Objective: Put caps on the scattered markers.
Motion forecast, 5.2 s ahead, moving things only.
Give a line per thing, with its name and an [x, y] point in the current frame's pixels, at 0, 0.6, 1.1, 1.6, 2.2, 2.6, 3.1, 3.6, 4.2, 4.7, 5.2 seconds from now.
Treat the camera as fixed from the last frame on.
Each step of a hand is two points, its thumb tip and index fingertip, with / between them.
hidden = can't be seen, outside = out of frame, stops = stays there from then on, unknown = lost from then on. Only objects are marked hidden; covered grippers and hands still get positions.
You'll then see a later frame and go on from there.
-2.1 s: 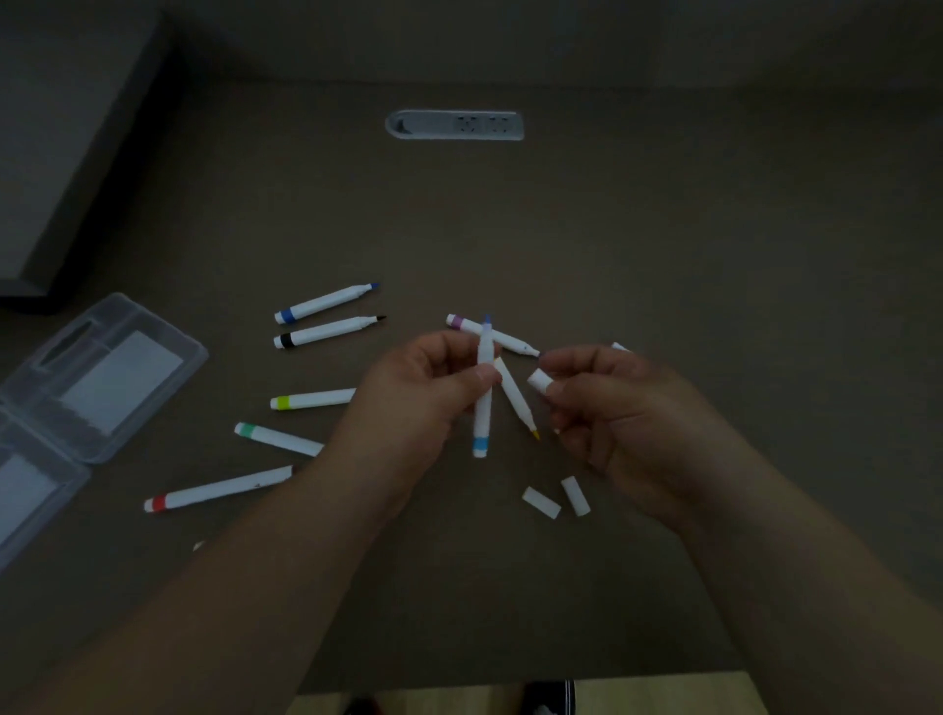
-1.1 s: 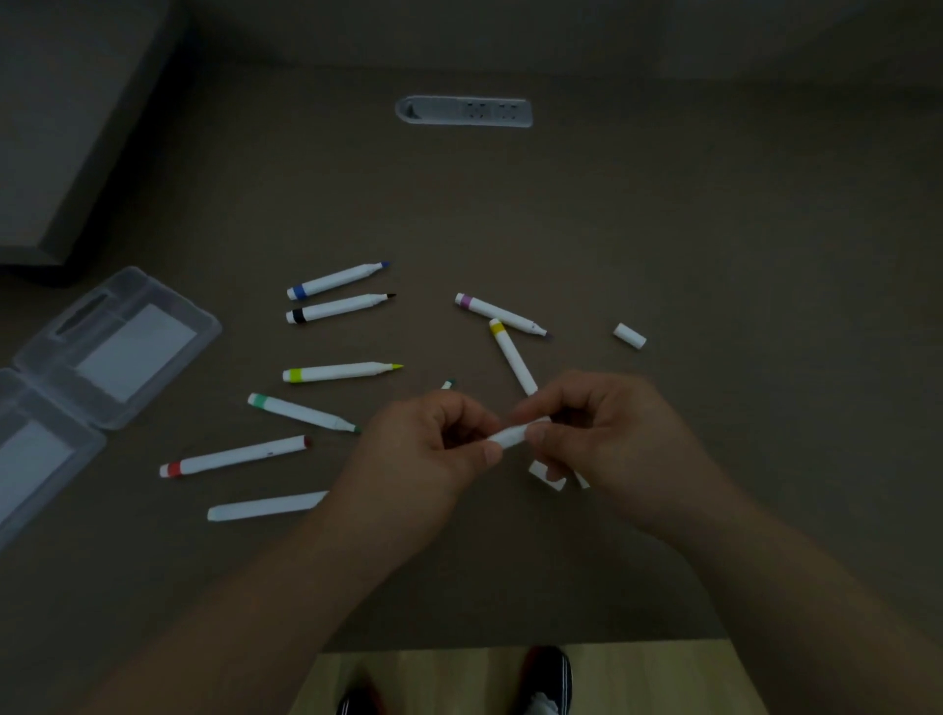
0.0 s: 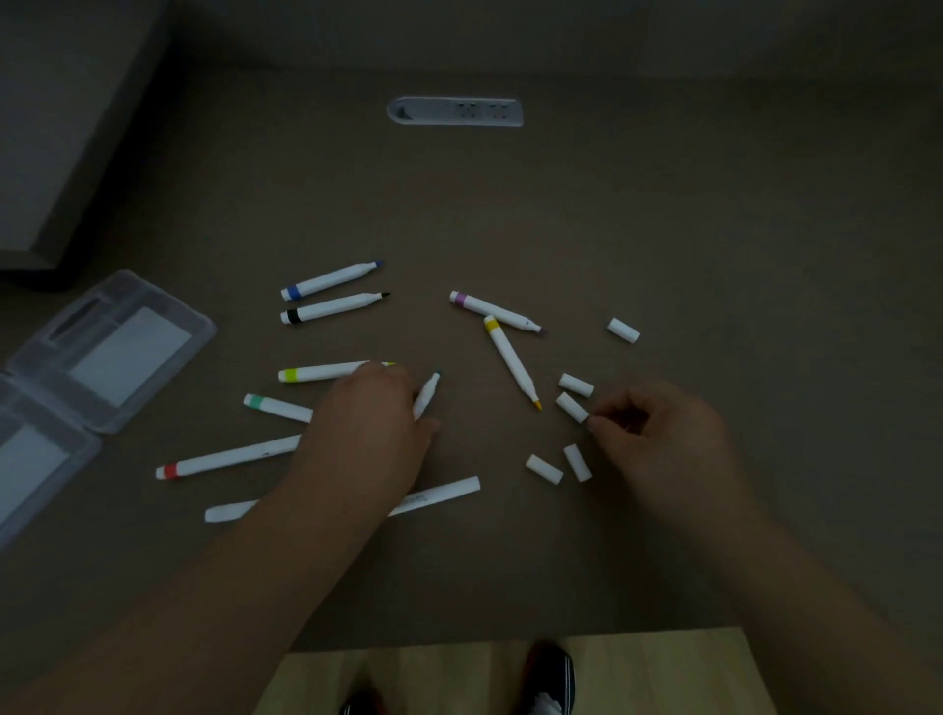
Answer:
teal marker: [423, 401] [470, 377] [489, 381] [488, 382] [486, 383] [491, 387] [487, 389] [485, 393] [498, 388] [511, 390] [510, 398]
white cap, teal end: [576, 385] [576, 385] [576, 385] [576, 385] [576, 385] [576, 385] [576, 385] [576, 384] [573, 394] [567, 412] [565, 375]
white cap, yellow end: [544, 469] [544, 469] [544, 469] [544, 469] [557, 407] [550, 423] [531, 467] [533, 479] stops
white cap, lime end: [578, 463] [569, 438] [552, 411] [570, 442] hidden hidden hidden [575, 450] stops
left hand: [434, 409]/[417, 391] [467, 360]/[478, 352] [486, 363]/[497, 354] [486, 364]/[498, 355] [485, 365]/[496, 356] [489, 367]/[502, 358] [485, 371]/[498, 364] [483, 375]/[497, 367] [496, 370]/[508, 362] [506, 376]/[522, 368] [502, 404]/[516, 399]
right hand: [590, 415]/[582, 408] [561, 443]/[560, 425] [544, 408]/[525, 408] [556, 442]/[547, 413] [543, 393]/[543, 401] [543, 407]/[538, 409] [514, 464]/[508, 459] [592, 375]/[584, 365] [565, 398]/[550, 386] [555, 411]/[547, 403] [566, 374]/[558, 371]

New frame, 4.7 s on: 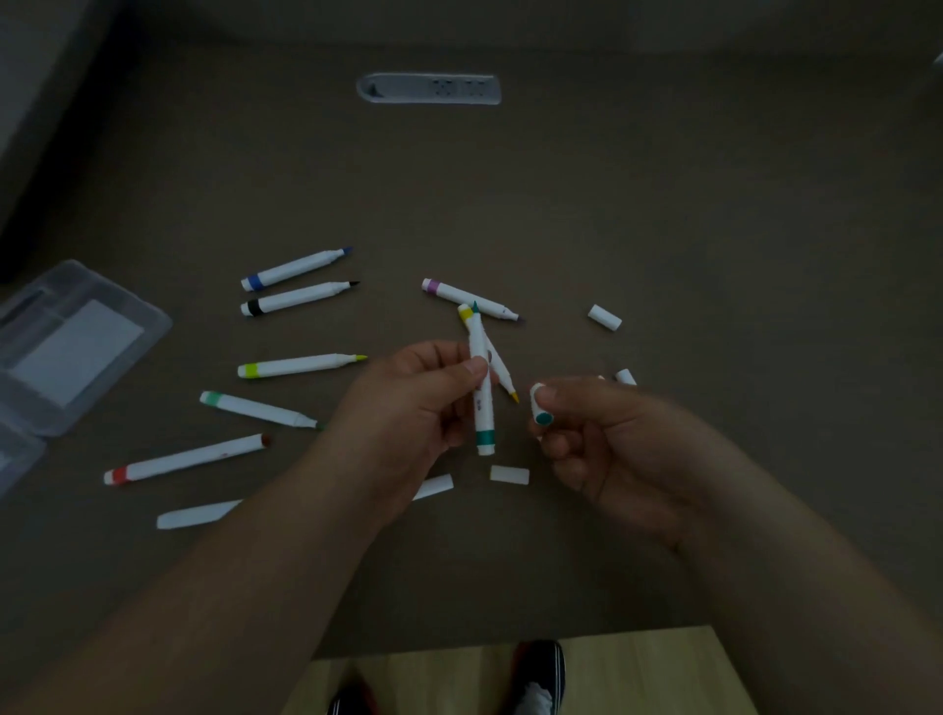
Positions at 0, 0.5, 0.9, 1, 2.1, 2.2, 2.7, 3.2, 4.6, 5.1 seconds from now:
teal marker: [482, 383] [476, 392] [454, 408] [455, 411] [379, 433] [374, 432] [355, 445] stops
light green marker: [261, 411] [261, 411] [261, 411] [261, 411] [261, 411] [261, 411] [283, 419] [361, 360] [496, 377] [488, 374]
white cap, teal end: [541, 405] [537, 366] [532, 385] [528, 381] [433, 415] [431, 417] [430, 414] [430, 414] hidden hidden
white cap, black end: [545, 395] [545, 395] [545, 395] [545, 395] [545, 395] [545, 395] [545, 395] [545, 395] [568, 391] [565, 405]
left hand: [478, 368]/[495, 359] [473, 398]/[487, 392] [460, 408]/[473, 399] [460, 410]/[474, 402] [409, 427]/[408, 415] [405, 417]/[401, 413] [274, 416]/[286, 391] [365, 365]/[363, 352] [499, 353]/[506, 348] [489, 349]/[497, 347]
right hand: [527, 404]/[520, 396] [539, 365]/[531, 362] [540, 374]/[530, 370] [539, 374]/[537, 364] [482, 418]/[491, 416] [486, 412]/[488, 416] [513, 367]/[504, 381] [498, 493]/[482, 461] [557, 384]/[550, 384] [544, 421]/[555, 409]

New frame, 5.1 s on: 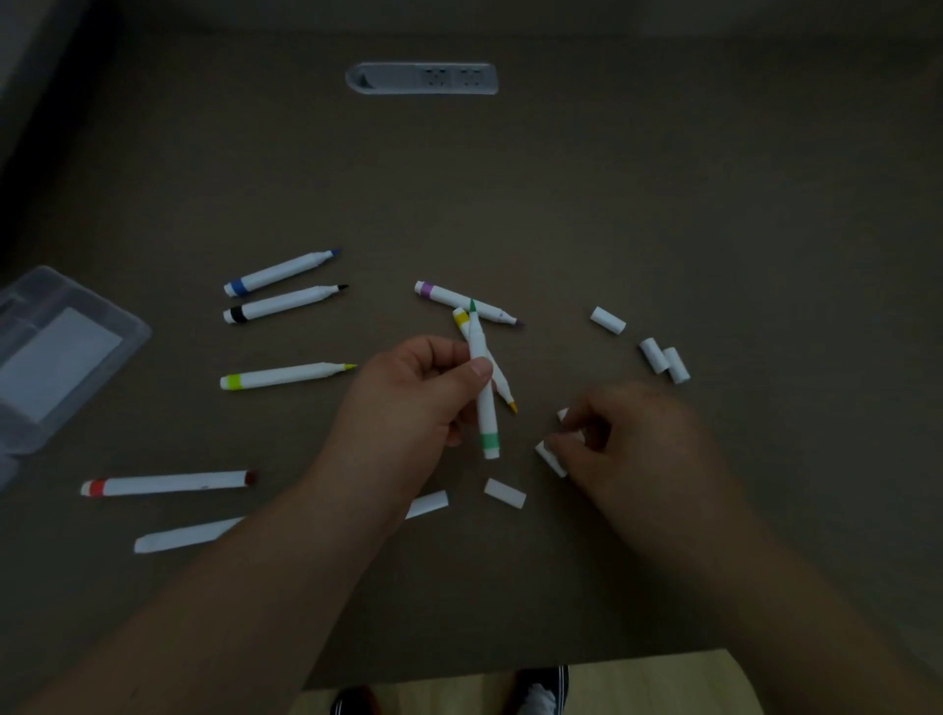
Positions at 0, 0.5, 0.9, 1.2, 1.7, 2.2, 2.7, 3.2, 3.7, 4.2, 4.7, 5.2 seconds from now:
light green marker: [483, 383] [485, 383] [496, 387] [495, 395] [492, 398] [503, 381] [528, 385] [530, 427] [488, 423] [392, 397] [427, 384] [427, 384]
yellow marker: [498, 377] [498, 377] [498, 377] [498, 377] [498, 377] [498, 377] [498, 377] [498, 377] [498, 377] [498, 377] [498, 377] [516, 348]
white cap, light green end: [653, 354] [653, 354] [653, 354] [653, 354] [651, 353] [591, 393] [605, 379] [579, 361] [511, 375] [422, 386] stops
white cap, yellow end: [504, 494] [504, 494] [504, 494] [504, 494] [504, 494] [504, 494] [504, 494] [504, 494] [504, 494] [504, 494] [525, 454] [574, 421]
white cap, lime end: [551, 458] [540, 418] [558, 423] [553, 447] [552, 481] stops
left hand: [483, 358]/[491, 356] [483, 360]/[491, 356] [494, 364]/[503, 359] [493, 376]/[504, 374] [493, 376]/[503, 378] [504, 359]/[514, 359] [533, 366]/[543, 358] [546, 423]/[556, 408] [498, 420]/[502, 413] [375, 422]/[372, 397] [441, 318]/[439, 276] [495, 357]/[514, 347]
right hand: [542, 433]/[554, 420] [537, 431]/[535, 422] [554, 414]/[540, 417] [542, 460]/[550, 431] [649, 350]/[656, 335] [580, 404]/[581, 388] [596, 387]/[599, 370] [585, 349]/[580, 349] [518, 367]/[510, 367] [474, 498]/[478, 468] [516, 461]/[518, 453] [570, 432]/[570, 420]

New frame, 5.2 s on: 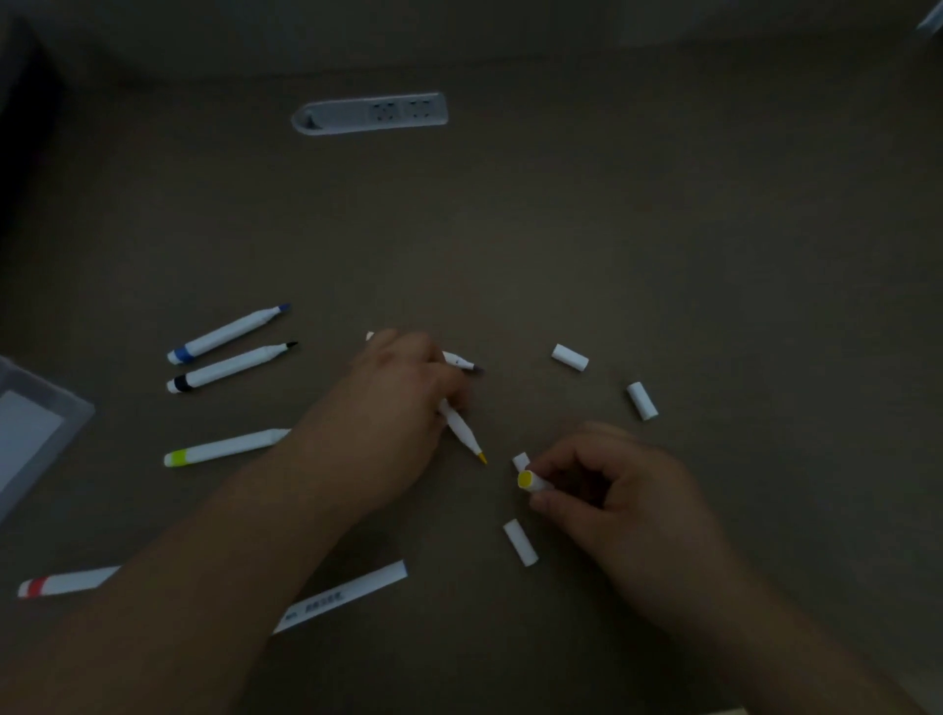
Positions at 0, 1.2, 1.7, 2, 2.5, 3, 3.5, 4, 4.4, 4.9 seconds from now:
yellow marker: [454, 420] [314, 489] [324, 564] [338, 570] [397, 552] [418, 550] [430, 564] stops
lime marker: [228, 447] [228, 447] [228, 447] [228, 447] [228, 447] [228, 447] [222, 433] [375, 445] [417, 449] [425, 448]
white cap, yellow end: [532, 481] [408, 514] [421, 398] [389, 441] [421, 452] [413, 469] [415, 476] stops
white cap, black end: [522, 461] [522, 461] [522, 461] hidden hidden hidden hidden [516, 472] [501, 490] [509, 481]
left hand: [453, 409]/[473, 395] [370, 442]/[381, 435] [378, 536]/[376, 510] [388, 542]/[383, 520] [440, 524]/[434, 514] [214, 441]/[230, 394] [239, 432]/[249, 411] [397, 440]/[395, 409] [433, 443]/[432, 414] [438, 440]/[439, 416]
right hand: [528, 494]/[525, 484] [405, 532]/[392, 517] [413, 410]/[420, 360] [384, 449]/[380, 413] [413, 466]/[402, 433] [393, 476]/[399, 442] [449, 441]/[458, 406] [503, 479]/[501, 441] [495, 501]/[489, 482] [505, 473]/[480, 460]

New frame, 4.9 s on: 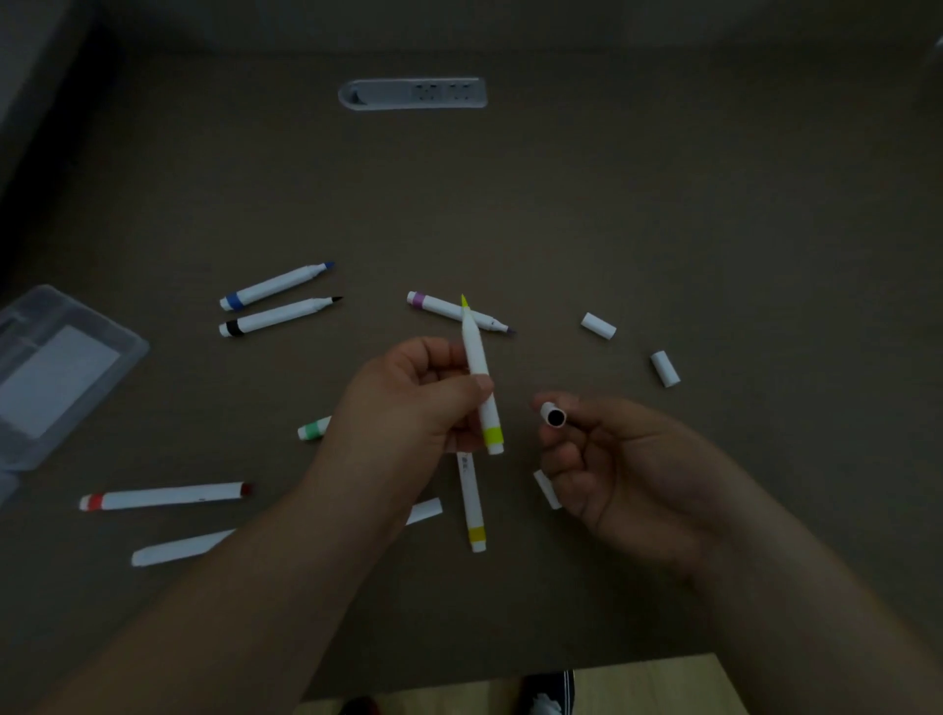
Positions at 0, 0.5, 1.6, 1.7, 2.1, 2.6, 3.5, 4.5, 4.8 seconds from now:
lime marker: [480, 376] [477, 387] [477, 411] [481, 410] [496, 407] [509, 444] [445, 474] [262, 384] [284, 373]
white cap, lime end: [547, 489] [547, 489] [539, 464] [547, 453] [561, 447] [592, 392] [504, 452] [317, 365] [334, 361]
white cap, black end: [553, 414] [586, 413] [561, 429] stops
left hand: [483, 381]/[484, 360] [479, 386]/[482, 364] [484, 400]/[484, 376] [489, 400]/[490, 375] [495, 399]/[499, 376] [491, 452]/[518, 431] [456, 474]/[485, 461] [274, 401]/[275, 370] [289, 394]/[292, 363]
right hand: [549, 407]/[522, 400] [574, 418]/[576, 391] [525, 478]/[533, 453] [532, 466]/[539, 444] [559, 438]/[544, 438] [600, 396]/[591, 381] [524, 439]/[510, 436] [651, 366]/[648, 352] [640, 365]/[646, 347]

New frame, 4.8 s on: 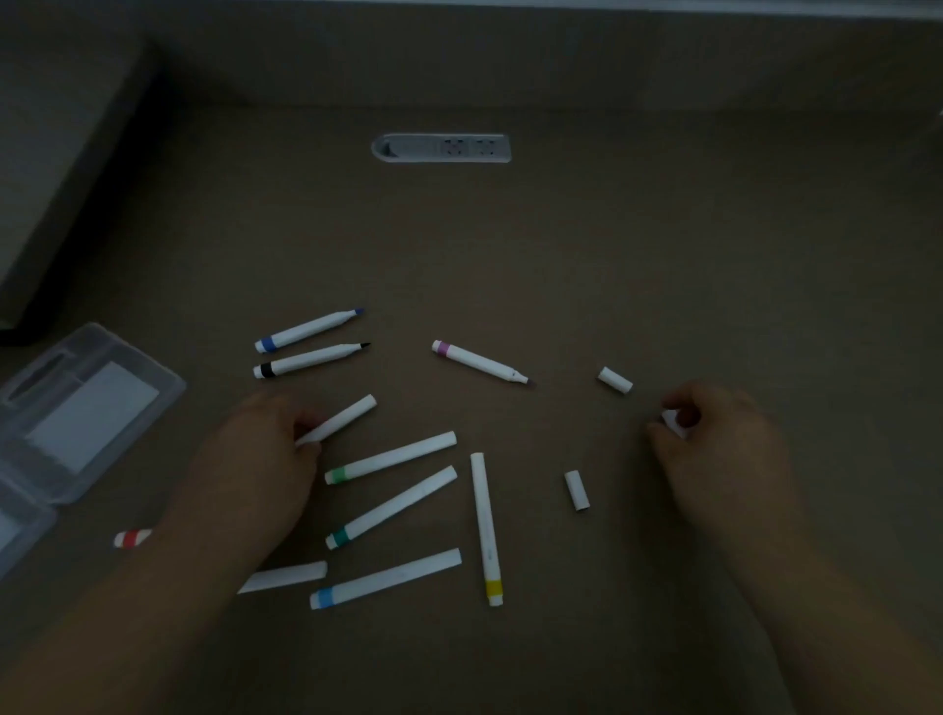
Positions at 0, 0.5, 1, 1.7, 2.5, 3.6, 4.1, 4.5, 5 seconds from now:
lime marker: [324, 429] [398, 418] hidden hidden hidden hidden hidden hidden [393, 448]
purple marker: [483, 364] [483, 364] [501, 369] [537, 370] [499, 407] [473, 406] [473, 407] [468, 443] [469, 467]
white cap, lime end: [361, 407] [432, 402] hidden hidden hidden hidden hidden hidden [438, 411]
white cap, dark blue end: [673, 422] [622, 429] [591, 414] [585, 425] [598, 449] hidden hidden hidden hidden
white cap, purple end: [614, 380] [614, 380] [614, 380] [614, 380] [614, 380] [523, 454] [530, 455] [545, 452] [527, 451]
left hand: [318, 439]/[321, 407] [391, 423]/[392, 396] [494, 357]/[504, 333] [539, 349]/[544, 342] [501, 388]/[506, 384] [470, 385]/[478, 380] [468, 388]/[479, 379] [469, 428]/[484, 412] [461, 478]/[479, 464]
right hand: [655, 423]/[661, 405] [616, 423]/[610, 413] [583, 415]/[589, 410] [571, 438]/[578, 421] [588, 451]/[587, 440] [519, 466]/[515, 448] [525, 444]/[497, 433] [544, 441]/[541, 435] [528, 453]/[537, 448]

